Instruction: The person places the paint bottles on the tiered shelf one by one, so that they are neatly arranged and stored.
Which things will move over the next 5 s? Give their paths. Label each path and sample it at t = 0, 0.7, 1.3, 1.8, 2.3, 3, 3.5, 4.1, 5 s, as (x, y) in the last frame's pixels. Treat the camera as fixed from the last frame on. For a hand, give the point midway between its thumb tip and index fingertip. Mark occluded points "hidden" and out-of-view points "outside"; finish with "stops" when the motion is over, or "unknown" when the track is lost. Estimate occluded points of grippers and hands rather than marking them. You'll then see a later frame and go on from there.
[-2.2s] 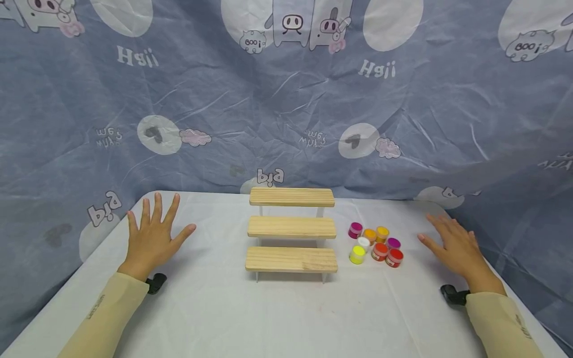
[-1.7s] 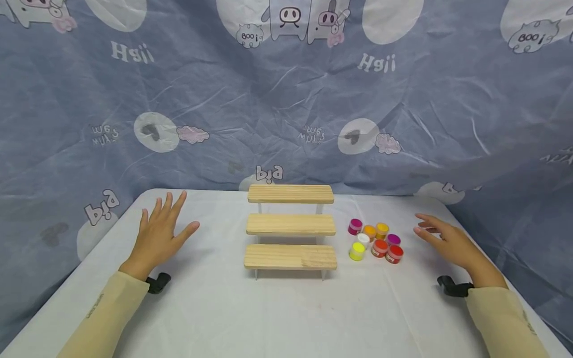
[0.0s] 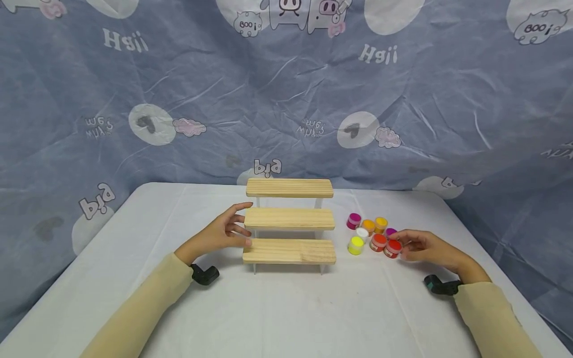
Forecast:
red paint jar: (393, 249) (398, 254) (399, 242) (389, 234) (367, 220) (332, 200) (310, 184) (287, 182) (260, 179)
right hand: (401, 248) (404, 253) (407, 241) (395, 235) (372, 219) (338, 199) (316, 184) (292, 180) (266, 176)

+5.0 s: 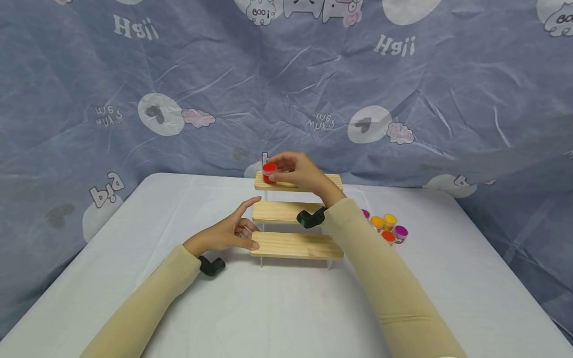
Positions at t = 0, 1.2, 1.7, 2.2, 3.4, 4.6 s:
right hand: (275, 170) (294, 170) (314, 177) (346, 184) (407, 214) (405, 233)

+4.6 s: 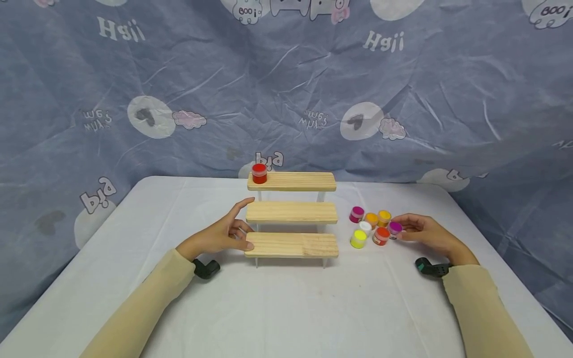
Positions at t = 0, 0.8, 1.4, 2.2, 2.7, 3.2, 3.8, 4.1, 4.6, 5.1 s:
purple paint jar: (395, 230) (397, 220) (381, 208) (344, 200) (326, 188) (307, 176) (291, 175) (285, 174) (277, 172) (278, 172)
right hand: (399, 228) (401, 220) (387, 208) (352, 201) (333, 188) (313, 175) (297, 171) (290, 170) (282, 169) (287, 169)

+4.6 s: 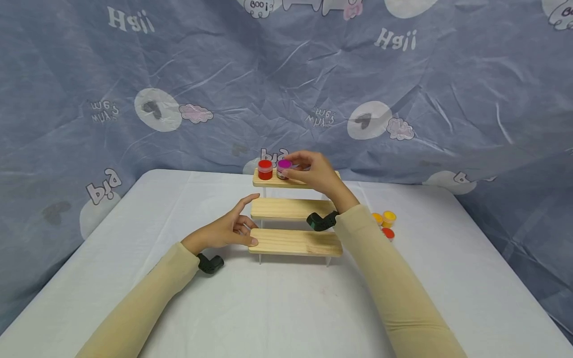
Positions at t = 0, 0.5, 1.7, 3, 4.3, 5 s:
golden yellow paint jar: (389, 219) (389, 219) (389, 219) (389, 219) (391, 218) (398, 210)
right hand: (289, 166) (294, 166) (349, 183) (404, 207) (395, 217) (401, 209)

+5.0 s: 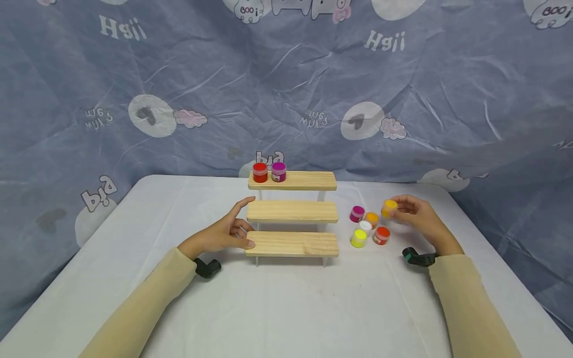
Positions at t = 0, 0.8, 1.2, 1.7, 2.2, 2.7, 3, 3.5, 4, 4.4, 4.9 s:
golden yellow paint jar: (389, 209) (369, 199) (354, 201) (335, 196) (320, 182) (308, 175) (302, 174) (297, 172) stops
right hand: (395, 208) (376, 199) (360, 201) (342, 197) (327, 182) (314, 175) (310, 173) (304, 172) (306, 171) (320, 173) (344, 180)

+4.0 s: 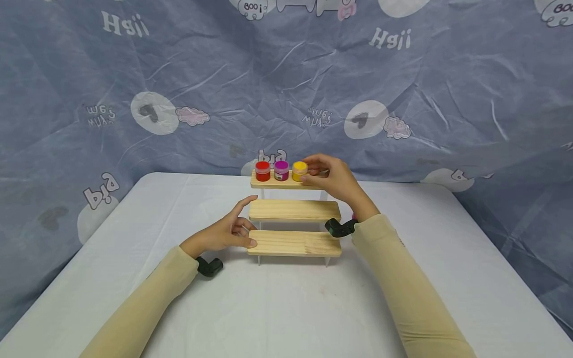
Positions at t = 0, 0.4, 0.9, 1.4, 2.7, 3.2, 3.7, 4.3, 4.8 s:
orange-red paint jar: (385, 235) (385, 235) (385, 235) (385, 235) (384, 235) (386, 236) (384, 226) (377, 211) (355, 198)
right hand: (309, 170) (323, 172) (347, 180) (371, 197) (390, 236) (392, 237) (389, 228) (381, 212) (360, 198)

